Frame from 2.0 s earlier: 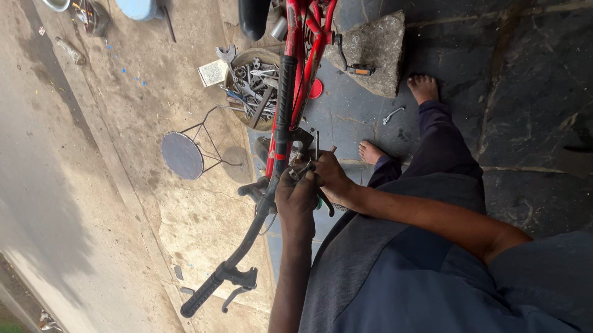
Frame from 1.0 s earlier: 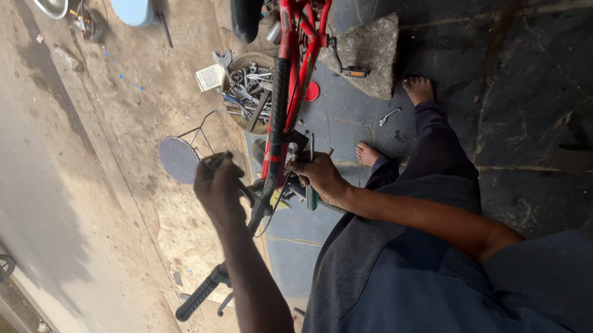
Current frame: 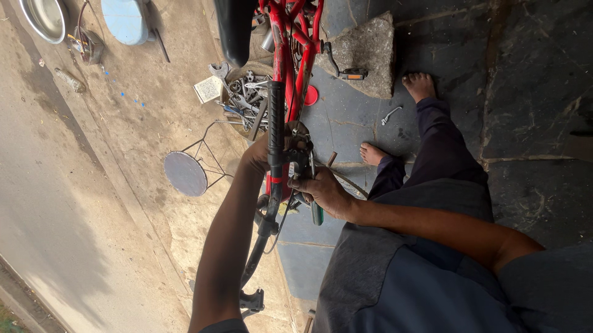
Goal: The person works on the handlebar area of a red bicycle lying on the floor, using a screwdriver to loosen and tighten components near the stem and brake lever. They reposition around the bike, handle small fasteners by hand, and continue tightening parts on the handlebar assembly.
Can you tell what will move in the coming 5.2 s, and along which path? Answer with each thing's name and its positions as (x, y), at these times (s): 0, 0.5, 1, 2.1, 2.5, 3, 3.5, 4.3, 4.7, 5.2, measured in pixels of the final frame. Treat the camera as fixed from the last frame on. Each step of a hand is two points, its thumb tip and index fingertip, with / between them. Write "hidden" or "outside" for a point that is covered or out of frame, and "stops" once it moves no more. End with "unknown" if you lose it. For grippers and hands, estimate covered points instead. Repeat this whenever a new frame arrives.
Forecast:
red bicycle: (287, 97) (286, 92) (280, 88) (275, 130) (274, 124) (273, 124) (270, 130) (273, 114) (268, 114) (265, 116)
green-handled screwdriver: (315, 190) (329, 184) (319, 168) (338, 121) (340, 108) (331, 99) (326, 112) (325, 100) (325, 97) (325, 94)
black brake lever: (300, 139) (301, 138) (294, 132) (333, 163) (350, 147) (348, 137) (345, 132) (349, 105) (329, 115) (332, 119)
left hand: (295, 142)/(304, 136) (294, 141)/(301, 130) (294, 136)/(298, 127) (335, 162)/(333, 161) (343, 134)/(345, 129) (336, 125)/(339, 119) (327, 122)/(335, 118) (334, 97)/(344, 96) (319, 111)/(328, 105) (319, 116)/(330, 104)
right hand: (290, 183)/(296, 186) (305, 172)/(303, 175) (301, 146)/(305, 154) (322, 120)/(322, 122) (323, 115)/(325, 116) (320, 113)/(324, 113) (318, 120)/(317, 117) (321, 108)/(318, 109) (321, 102)/(322, 101) (320, 105)/(323, 104)

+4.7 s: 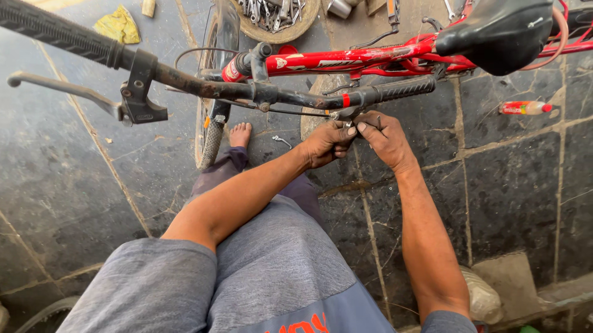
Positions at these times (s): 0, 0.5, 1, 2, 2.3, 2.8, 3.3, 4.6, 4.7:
red bicycle: (338, 63) (337, 60) (340, 59) (349, 59) (347, 56) (349, 55) (345, 63) (342, 63) (348, 61)
green-handled screwdriver: (368, 129) (370, 128) (370, 129) (376, 133) (377, 127) (368, 156) (370, 149) hidden hidden
black brake lever: (350, 135) (350, 140) (350, 135) (358, 130) (358, 123) (355, 126) (379, 141) (361, 146) (367, 148)
left hand: (357, 127)/(356, 131) (356, 130)/(361, 134) (355, 135)/(354, 140) (366, 131)/(369, 130) (364, 121)/(360, 128) (354, 103)/(353, 107) (335, 114)/(347, 118) (312, 129)/(315, 109) (315, 127)/(314, 115)
right hand: (363, 126)/(357, 123) (360, 125)/(355, 125) (359, 127)/(356, 122) (371, 132)/(365, 120) (369, 130)/(364, 116) (359, 130)/(364, 115) (356, 134)/(354, 142) (353, 139)/(357, 123) (358, 139)/(361, 120)

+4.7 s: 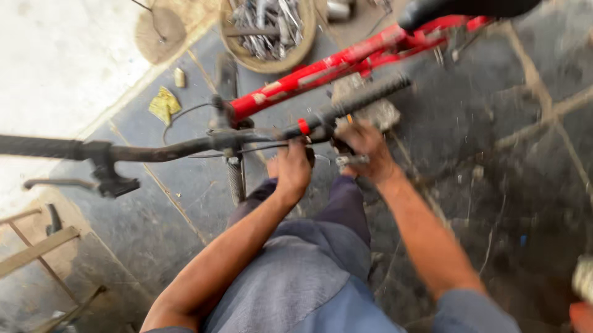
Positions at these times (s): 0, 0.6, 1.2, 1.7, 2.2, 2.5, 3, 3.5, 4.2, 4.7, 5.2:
green-handled screwdriver: hidden hidden (351, 175) (348, 186) (344, 176) (345, 171) (370, 146) (367, 137) (364, 124) (360, 155) hidden
black brake lever: (350, 157) (345, 159) (337, 166) (333, 169) (331, 158) (334, 152) (348, 142) (352, 119) (344, 123) stops
small metal bolt: hidden hidden hidden hidden hidden hidden hidden hidden hidden (282, 177) (304, 188)
left hand: (306, 147)/(303, 135) (304, 133)/(312, 144) (309, 126)/(317, 140) (314, 125)/(323, 140) (316, 125)/(317, 140) (316, 126)/(317, 139) (316, 124)/(319, 138) (310, 124)/(317, 140) (305, 136)/(311, 142) (271, 154)/(297, 147) (277, 151)/(323, 155)
right hand: (338, 150)/(334, 130) (325, 152)/(325, 151) (331, 169)/(329, 177) (341, 160)/(330, 174) (341, 153)/(329, 152) (333, 151)/(331, 147) (349, 143)/(349, 145) (352, 124)/(360, 115) (344, 127)/(347, 118) (357, 120)/(353, 111) (307, 198)/(305, 183)

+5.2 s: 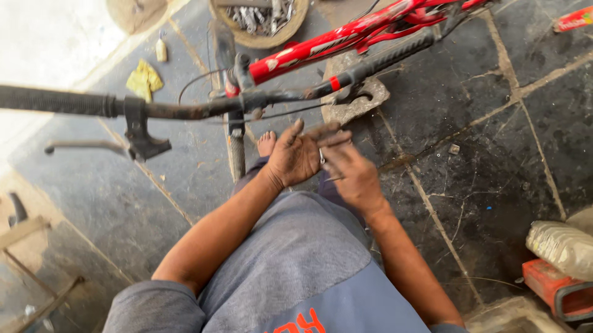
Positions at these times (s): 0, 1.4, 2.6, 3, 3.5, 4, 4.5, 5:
green-handled screwdriver: hidden (369, 168) (346, 175) (352, 163) (365, 154) (365, 165) (422, 103) outside
small metal bolt: (322, 157) hidden hidden (349, 148) hidden hidden hidden hidden
left hand: (298, 118)/(340, 124) (307, 119)/(301, 117) (303, 111)/(304, 118) (345, 133)/(349, 133) (361, 98)/(360, 100) (343, 134)/(341, 141) (320, 162)/(320, 164) (292, 179)/(294, 179)
right hand: (326, 167)/(325, 151) (367, 145)/(363, 143) (341, 165)/(337, 163) (351, 147)/(348, 145) (367, 130)/(363, 129) (378, 139)/(374, 138) (470, 59)/(471, 53) outside

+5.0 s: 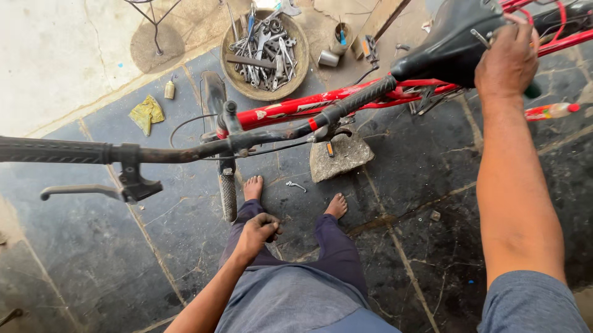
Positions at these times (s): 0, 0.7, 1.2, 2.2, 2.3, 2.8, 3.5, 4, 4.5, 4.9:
red bicycle: (324, 105) (324, 105) (324, 105) (324, 105) (324, 105) (324, 105) (324, 105) (324, 105) (347, 98) (338, 90)
green-handled screwdriver: (508, 65) (365, 222) (348, 221) (339, 211) (347, 213) (356, 220) (367, 228) (412, 195) (361, 62) (347, 130)
small metal bolt: hidden (344, 211) (338, 208) (324, 201) (329, 203) (335, 219) (352, 198) (396, 163) hidden hidden
left hand: (279, 221)/(281, 220) (339, 207)/(344, 204) (335, 186)/(341, 194) (328, 177)/(332, 200) (320, 169)/(332, 194) (301, 166)/(313, 188) (298, 174)/(307, 170) (283, 131)/(290, 138) (255, 124)/(273, 137) (220, 101)/(233, 111)
right hand: (497, 41)/(495, 34) (350, 211)/(351, 207) (341, 208)/(345, 209) (329, 204)/(333, 201) (336, 205)/(338, 202) (337, 217)/(332, 208) (359, 203)/(357, 198) (398, 169)/(395, 166) (366, 66)/(368, 65) (346, 153)/(348, 150)

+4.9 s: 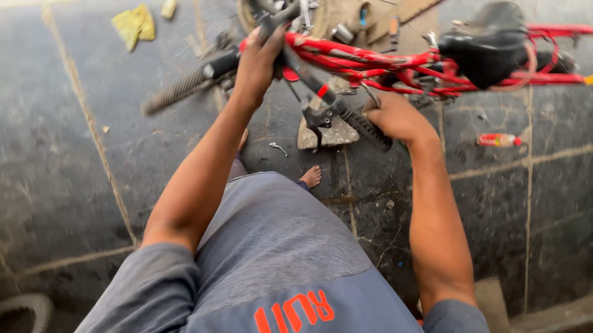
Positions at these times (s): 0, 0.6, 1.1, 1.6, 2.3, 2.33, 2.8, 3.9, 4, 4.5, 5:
red bicycle: (361, 63) (348, 54) (346, 47) (340, 44) (341, 46) (340, 45) (337, 45) (350, 48) (347, 49) (342, 50) (339, 47)
green-handled screwdriver: (372, 96) (369, 145) (321, 166) (300, 146) (295, 149) (294, 150) (302, 147) (337, 114) (334, 112) (323, 118) (326, 113)
black brake lever: (317, 137) (317, 137) (296, 116) (302, 112) (301, 112) (301, 112) (291, 132) (278, 136) (275, 139) (262, 141) (266, 140)
left hand: (280, 28)/(286, 43) (303, 116)/(310, 109) (290, 119)/(294, 99) (289, 113)/(297, 96) (288, 113)/(298, 100) (288, 113)/(297, 101) (293, 110)/(296, 113) (281, 116)/(286, 114) (278, 115)/(281, 116) (267, 116)/(269, 121) (272, 118)/(274, 117)
right hand: (365, 116)/(366, 115) (372, 112)/(361, 111) (326, 125)/(325, 127) (308, 114)/(305, 109) (301, 110)/(297, 108) (303, 111)/(297, 109) (309, 113)/(306, 115) (306, 124)/(309, 123) (302, 123)/(306, 124) (292, 127)/(301, 133) (297, 126)/(305, 133)

